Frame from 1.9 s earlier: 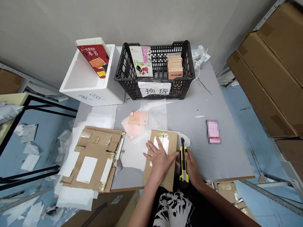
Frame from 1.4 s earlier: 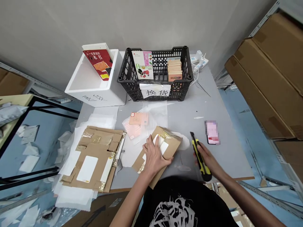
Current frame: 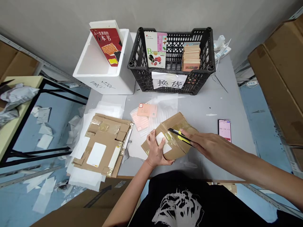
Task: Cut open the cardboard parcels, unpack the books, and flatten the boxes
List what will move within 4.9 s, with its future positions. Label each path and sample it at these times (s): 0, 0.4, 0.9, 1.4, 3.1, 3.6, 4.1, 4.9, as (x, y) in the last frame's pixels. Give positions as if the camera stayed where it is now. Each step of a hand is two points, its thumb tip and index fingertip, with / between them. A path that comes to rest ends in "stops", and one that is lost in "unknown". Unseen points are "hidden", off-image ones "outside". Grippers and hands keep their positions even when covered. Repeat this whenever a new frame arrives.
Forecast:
small taped cardboard box: (169, 139) (169, 139) (169, 139) (169, 140) (180, 130) (188, 129) stops
yellow and black utility knife: (182, 137) (182, 138) (183, 143) (184, 150) (194, 137) (201, 118) (188, 117) (190, 123)
left hand: (175, 160)/(165, 138) (175, 160)/(165, 138) (174, 159)/(165, 139) (173, 159)/(163, 140) (168, 132)/(164, 127) (184, 131)/(174, 121) (184, 128)/(177, 118) (182, 127)/(177, 118)
right hand: (193, 143)/(178, 132) (193, 146)/(178, 133) (196, 150)/(180, 140) (198, 158)/(180, 144) (196, 133)/(197, 129) (204, 126)/(203, 115) (191, 128)/(187, 114) (191, 132)/(187, 119)

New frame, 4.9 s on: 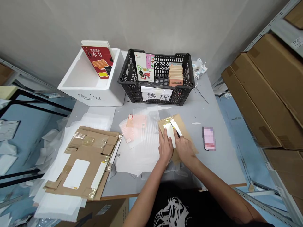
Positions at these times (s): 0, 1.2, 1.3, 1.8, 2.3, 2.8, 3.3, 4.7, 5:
small taped cardboard box: (175, 136) (174, 137) (175, 136) (175, 136) (177, 137) (178, 138) (178, 139) (161, 148) (158, 148)
yellow and black utility knife: (177, 132) (182, 138) (182, 138) (178, 134) (188, 154) (193, 165) (209, 169) (190, 140) (192, 140)
left hand: (170, 136)/(165, 128) (170, 136)/(165, 127) (170, 136)/(165, 127) (169, 137)/(165, 127) (169, 137)/(165, 127) (170, 136)/(166, 127) (169, 129)/(165, 120) (180, 162)/(179, 136) (174, 159)/(173, 137)
right hand: (178, 140)/(175, 129) (186, 147)/(178, 134) (186, 147)/(178, 133) (181, 142)/(175, 131) (193, 162)/(184, 149) (201, 176)/(189, 160) (210, 179)/(208, 165) (190, 137)/(190, 138) (192, 138)/(190, 139)

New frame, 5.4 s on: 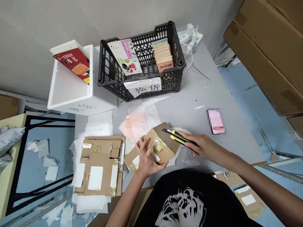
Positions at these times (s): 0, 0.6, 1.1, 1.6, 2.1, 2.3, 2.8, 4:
small taped cardboard box: (152, 149) (145, 150) (145, 150) (145, 151) (144, 151) (145, 151) (150, 145) (149, 149)
yellow and black utility knife: (180, 138) (162, 142) (160, 143) (162, 149) (165, 159) (172, 160) (189, 125) (194, 137)
left hand: (166, 160)/(154, 144) (160, 163)/(145, 149) (159, 164)/(145, 151) (159, 164)/(145, 153) (159, 166)/(144, 155) (160, 163)/(146, 153) (171, 143)/(160, 134) (137, 136)/(139, 137)
right hand: (186, 144)/(177, 133) (169, 146)/(161, 136) (167, 146)/(159, 137) (171, 155)/(160, 143) (174, 168)/(163, 155) (183, 167)/(171, 154) (193, 135)/(188, 126) (168, 139)/(172, 132)

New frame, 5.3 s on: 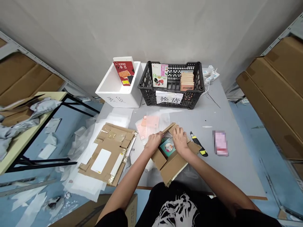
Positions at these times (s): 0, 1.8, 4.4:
small taped cardboard box: (171, 154) (156, 130) (181, 144)
right hand: (175, 136)/(173, 130) (180, 132)/(175, 120) unknown

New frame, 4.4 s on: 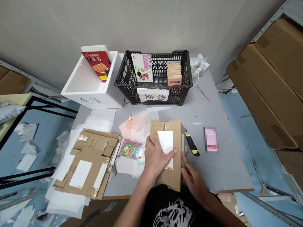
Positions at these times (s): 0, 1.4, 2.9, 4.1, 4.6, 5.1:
small taped cardboard box: (167, 153) (157, 155) stops
yellow and black utility knife: (191, 143) (187, 147) (190, 165) (186, 158) (188, 162) (192, 169)
left hand: (175, 149)/(155, 131) (167, 176)/(159, 152) stops

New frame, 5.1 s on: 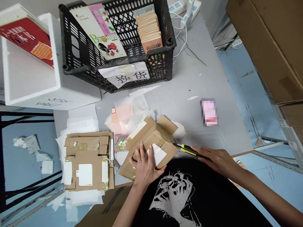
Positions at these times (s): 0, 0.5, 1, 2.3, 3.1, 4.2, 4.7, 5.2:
small taped cardboard box: (149, 149) (152, 154) (173, 131) (175, 126) (177, 124) (148, 147) (139, 144) (139, 144)
yellow and black utility knife: (191, 151) (179, 150) (191, 113) (182, 134) (207, 161) (175, 132) (165, 134) (165, 135)
left hand: (164, 163)/(151, 144) (146, 146)/(140, 135) (164, 128)/(153, 117) (166, 122)/(155, 114) (165, 119)/(151, 110) (131, 161)/(125, 156) (165, 160)/(156, 125) (162, 157)/(158, 125)
right hand: (201, 158)/(192, 147) (177, 154)/(177, 150) (190, 118)/(190, 114) (191, 148)/(182, 132) (215, 176)/(212, 158) (180, 142)/(178, 137) (168, 142)/(167, 138) (167, 141)/(166, 138)

